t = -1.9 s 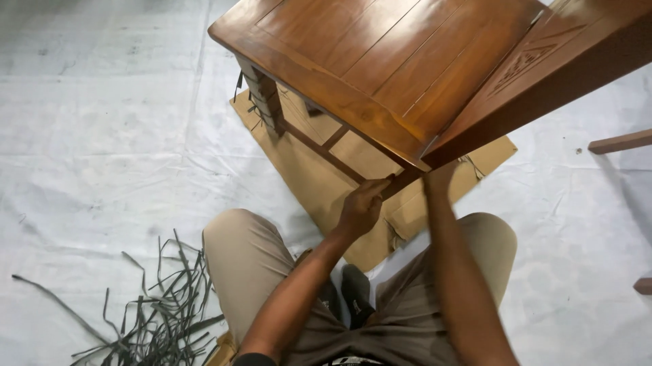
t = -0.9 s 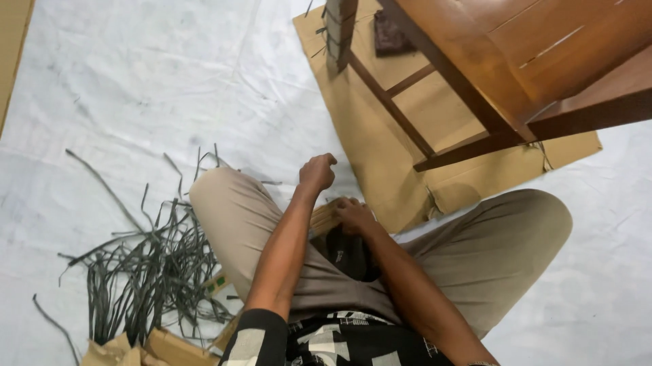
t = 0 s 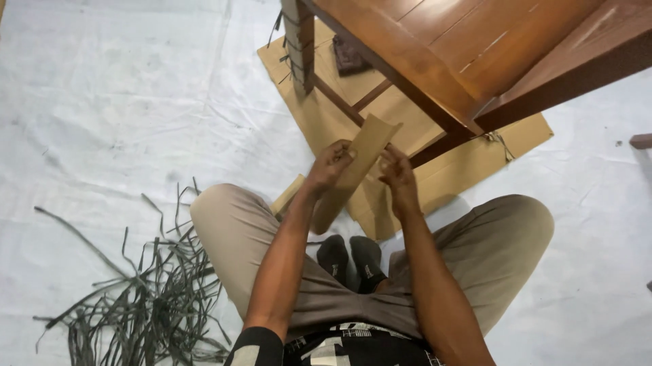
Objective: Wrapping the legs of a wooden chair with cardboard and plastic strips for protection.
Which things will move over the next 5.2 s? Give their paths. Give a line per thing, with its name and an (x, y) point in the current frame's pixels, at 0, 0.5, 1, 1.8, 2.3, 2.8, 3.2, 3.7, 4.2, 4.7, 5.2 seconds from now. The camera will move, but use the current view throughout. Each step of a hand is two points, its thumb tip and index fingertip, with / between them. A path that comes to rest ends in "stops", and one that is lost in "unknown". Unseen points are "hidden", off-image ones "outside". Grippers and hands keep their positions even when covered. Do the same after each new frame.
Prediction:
folded brown cardboard sleeve: (354, 171) (416, 173) (425, 165) (416, 168) (421, 165) (420, 169) (420, 159) stops
small bunch of black plastic strips: hidden hidden hidden hidden hidden hidden hidden (203, 207) (203, 207) (189, 213) (241, 202)
left hand: (354, 157)/(360, 150) (416, 182)/(409, 154) (426, 167)/(423, 150) (394, 171)/(398, 148) (404, 175)/(406, 163) (395, 175)/(400, 162) (368, 177)/(366, 165) (326, 192)/(320, 181) (268, 216)/(260, 211) (219, 224)/(184, 211) (261, 201)/(263, 199)
right hand: (382, 165)/(391, 146) (405, 189)/(425, 164) (422, 173)/(448, 162) (417, 167)/(460, 152) (412, 169)/(446, 155) (404, 178)/(441, 177) (353, 207)/(356, 207) (326, 223)/(326, 219) (300, 235)/(303, 228) (313, 225)/(318, 219) (319, 224)/(324, 219)

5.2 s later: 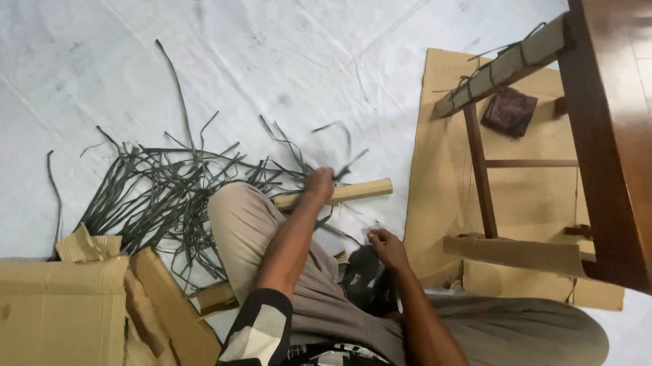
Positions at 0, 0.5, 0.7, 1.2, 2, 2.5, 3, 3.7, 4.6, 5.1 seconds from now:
folded brown cardboard sleeve: (514, 254) (514, 254) (514, 254) (514, 254) (514, 254) (515, 262) (544, 257) (545, 255) (542, 257) (560, 263)
black plastic strip: hidden (343, 165) (367, 164) (407, 192) (482, 255) (533, 312) (586, 290) (562, 278) (562, 240) (559, 252)
small bunch of black plastic strips: (316, 168) (327, 168) (470, 222) stops
left hand: (328, 177)/(330, 176) (354, 173)/(354, 173) (367, 164)/(363, 168) (399, 211)/(409, 202) (483, 250)/(481, 255) (506, 266)/(520, 235) (539, 269)/(552, 240) (546, 261)/(559, 241) (571, 237)/(568, 235) (558, 255)/(554, 251)
right hand: (368, 235)/(372, 232) (370, 232)/(373, 229) (372, 225)/(373, 222) (422, 202)/(412, 199) (493, 270)/(482, 266) (531, 321)/(533, 317) (587, 303)/(581, 289) (551, 261)/(584, 256) (540, 250)/(565, 247) (557, 248)/(580, 250)

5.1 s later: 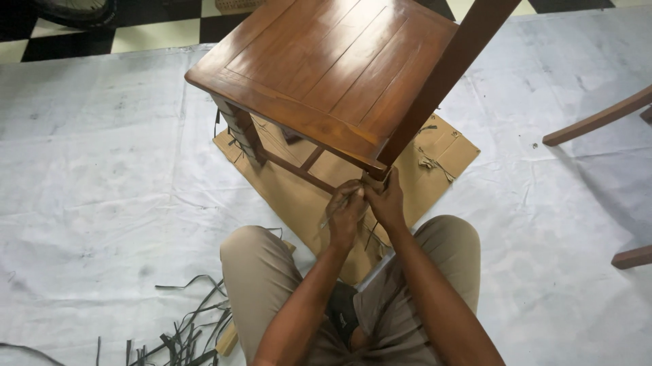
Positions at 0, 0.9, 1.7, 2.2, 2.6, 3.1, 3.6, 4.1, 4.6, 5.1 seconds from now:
black plastic strip: (365, 183) (369, 188) (365, 191) (363, 197) (364, 196) (363, 199) (365, 208) (363, 204) (364, 205) (361, 197)
left hand: (361, 188)/(361, 186) (366, 194)/(366, 192) (367, 190)/(368, 188) (366, 192)/(366, 194) (366, 196)/(366, 195) (365, 198)/(364, 197) (358, 208)/(364, 204) (361, 213)/(365, 211) (351, 209)/(355, 207) (356, 198)/(361, 200)
right hand: (362, 182)/(377, 168) (377, 195)/(373, 198) (367, 203)/(360, 201) (366, 212)/(360, 205) (362, 206)/(377, 184) (364, 205)/(382, 187) (384, 220)/(374, 193) (365, 197)/(363, 192) stops

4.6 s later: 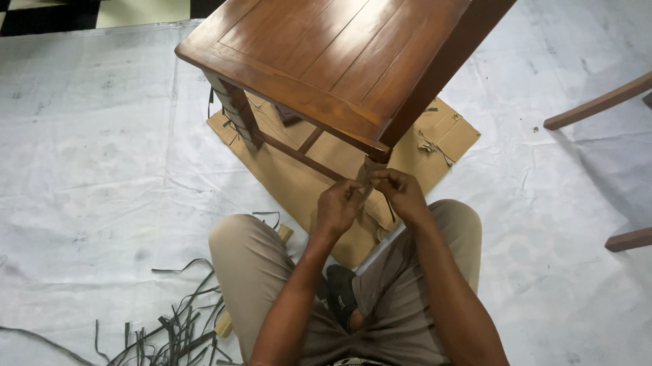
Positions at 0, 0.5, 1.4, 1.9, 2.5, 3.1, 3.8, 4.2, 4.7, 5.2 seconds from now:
black plastic strip: (371, 186) (368, 178) (373, 174) (373, 177) (371, 181) (372, 170) (374, 162) (375, 162) (373, 164) (367, 168)
left hand: (358, 191)/(362, 189) (363, 179)/(368, 182) (364, 172)/(368, 172) (370, 182)/(372, 174) (366, 181)/(367, 185) (367, 179)/(364, 180) (348, 162)/(353, 165) (358, 167)/(366, 174) (348, 163)/(354, 168) (364, 173)/(368, 178)
right hand: (374, 182)/(370, 175) (372, 180)/(372, 176) (379, 177)/(381, 174) (378, 179)/(374, 176) (379, 182)/(373, 176) (387, 177)/(383, 170) (393, 164)/(389, 161) (394, 162)/(392, 164) (389, 176)/(383, 176) (370, 176)/(367, 168)

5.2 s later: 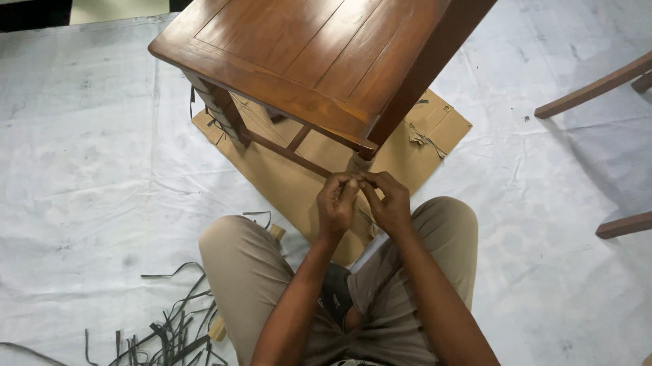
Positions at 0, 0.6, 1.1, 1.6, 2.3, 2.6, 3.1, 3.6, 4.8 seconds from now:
left hand: (355, 180)/(359, 185) (358, 177)/(363, 168) (355, 174)/(360, 170) (359, 174)/(364, 171) (362, 175)/(363, 173) (355, 167)/(355, 167) (360, 164)/(362, 165) (363, 169)/(363, 165) (276, 240)/(272, 238)
right hand: (362, 183)/(358, 174) (365, 178)/(362, 176) (368, 177)/(373, 176) (369, 174)/(367, 171) (364, 182)/(362, 176) (368, 183)/(368, 177) (370, 187)/(369, 185) (366, 189)/(367, 186) (316, 245)/(322, 241)

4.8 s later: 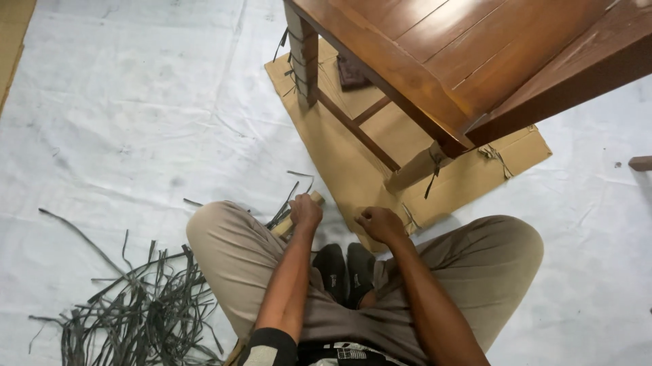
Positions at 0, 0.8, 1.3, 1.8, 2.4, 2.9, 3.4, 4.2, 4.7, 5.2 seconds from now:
black plastic strip: (296, 203) (388, 191) (468, 200) (452, 169) (441, 181) (434, 186) (430, 186) (420, 178) (421, 189) (418, 199)
left hand: (315, 202)/(310, 199) (388, 186)/(385, 182) (427, 194)/(414, 163) (433, 184)/(429, 164) (433, 184)/(427, 156) (418, 161)/(422, 153) (423, 157)/(427, 151) (408, 157)/(408, 161) (409, 175)/(407, 172) (411, 192)/(408, 193)
right hand: (360, 219)/(364, 217) (394, 194)/(391, 197) (472, 201)/(470, 207) (457, 166)/(454, 166) (442, 178)/(439, 171) (427, 183)/(432, 175) (425, 181)/(433, 177) (423, 181)/(434, 174) (437, 185)/(437, 178) (426, 201)/(419, 202)

